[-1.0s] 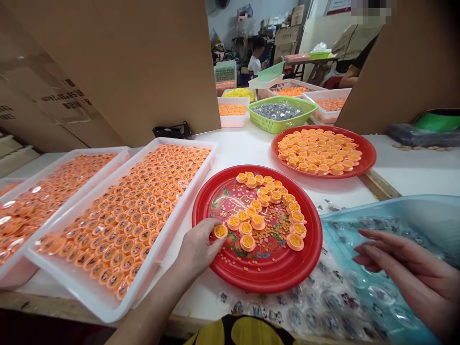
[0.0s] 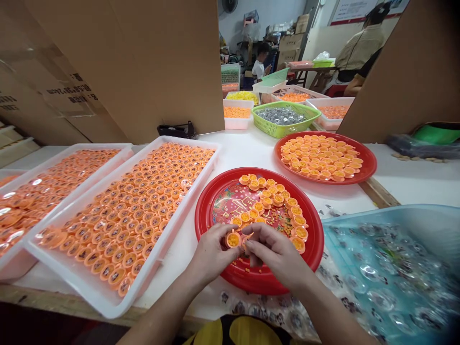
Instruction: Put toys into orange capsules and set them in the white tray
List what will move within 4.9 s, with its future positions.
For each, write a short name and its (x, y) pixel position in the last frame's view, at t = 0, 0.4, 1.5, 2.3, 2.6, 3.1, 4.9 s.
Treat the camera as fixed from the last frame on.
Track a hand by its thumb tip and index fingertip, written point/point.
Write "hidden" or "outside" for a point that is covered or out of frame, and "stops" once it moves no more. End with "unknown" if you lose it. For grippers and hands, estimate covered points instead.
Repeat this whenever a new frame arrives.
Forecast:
orange capsule: (233, 240) (237, 238) (246, 243) (248, 245) (248, 245) (250, 248) (67, 208)
clear printed capsule lid: (246, 239) (241, 237) (249, 242) (252, 244) (252, 245) (253, 248) hidden
left hand: (240, 248)/(241, 231) (247, 248)/(249, 231) (247, 244)/(248, 234) (249, 249)/(251, 237) (250, 249)/(251, 236) (250, 251)/(253, 239) (80, 204)/(76, 202)
right hand: (249, 242)/(244, 237) (244, 238)/(239, 232) (253, 248)/(244, 236) (257, 250)/(246, 237) stops

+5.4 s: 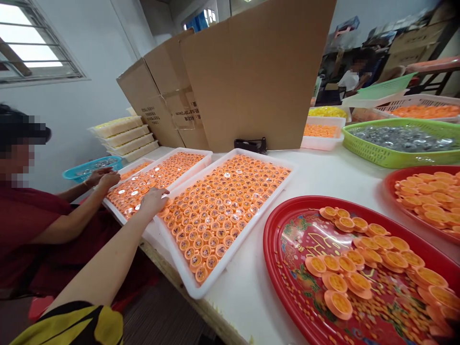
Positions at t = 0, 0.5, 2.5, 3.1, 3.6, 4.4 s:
orange capsule: (338, 304) (338, 304) (340, 303) (368, 332) (379, 335) (378, 330)
clear printed capsule lid: hidden hidden outside (381, 333) (390, 340) (384, 333)
left hand: (169, 198)/(168, 193) (218, 204)/(216, 201) (355, 324)/(351, 303) outside/(388, 338) outside/(386, 321) outside/(389, 324)

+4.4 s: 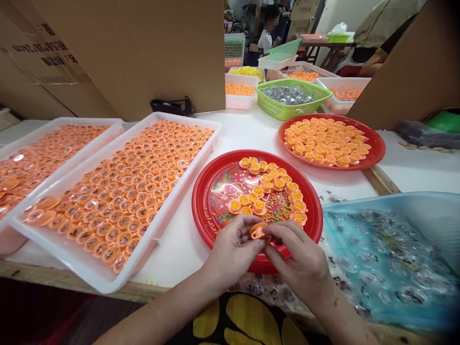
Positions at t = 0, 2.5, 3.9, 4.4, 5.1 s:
orange capsule: (234, 205) (234, 205) (230, 205) (220, 207) (235, 217)
left hand: (268, 241)/(263, 224) (222, 211)/(226, 194) (231, 212)/(234, 202) (222, 211)/(224, 204) (244, 225)/(242, 215)
right hand: (270, 240)/(263, 231) (375, 247)/(368, 245) (366, 238)/(359, 238) (371, 239)/(367, 224) (285, 230)/(278, 225)

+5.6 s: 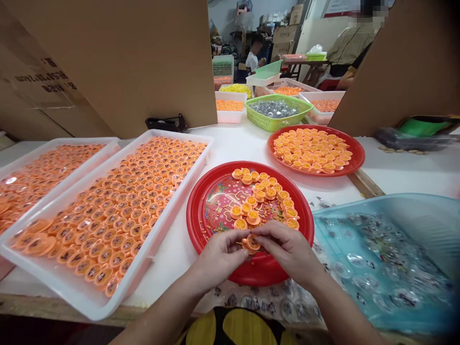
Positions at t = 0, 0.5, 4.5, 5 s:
orange capsule: (251, 243) (253, 250) (29, 252) (51, 248)
clear printed capsule lid: (254, 241) (257, 250) hidden hidden
left hand: (254, 252)/(260, 237) (256, 254)/(258, 239) (43, 249)/(36, 249) (52, 252)/(53, 244)
right hand: (259, 237)/(251, 236) (261, 256)/(254, 248) unknown

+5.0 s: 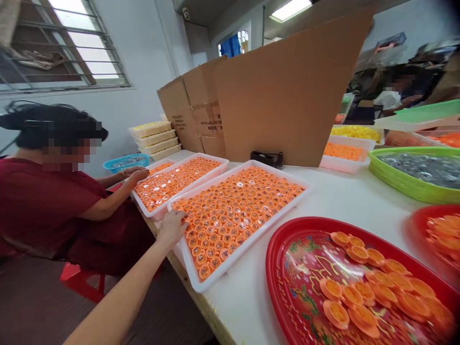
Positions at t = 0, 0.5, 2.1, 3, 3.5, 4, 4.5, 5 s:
orange capsule: (336, 313) (336, 313) (328, 308) hidden hidden outside outside outside
left hand: (184, 221)/(184, 217) (188, 220)/(190, 214) (324, 317)/(333, 307) unknown

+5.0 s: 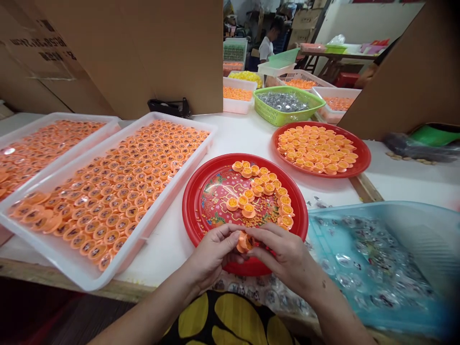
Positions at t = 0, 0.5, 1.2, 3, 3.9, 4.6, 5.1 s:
orange capsule: (244, 242) (245, 241) (243, 240) (35, 232) hidden hidden hidden
orange capsule: (232, 204) (232, 204) (232, 204) (232, 204) (232, 204) (230, 215) (232, 219)
left hand: (244, 232)/(247, 233) (245, 237)/(247, 231) (243, 232)/(249, 228) (60, 226)/(48, 230) (184, 211)/(185, 201) (233, 220)/(237, 213) (238, 225)/(235, 215)

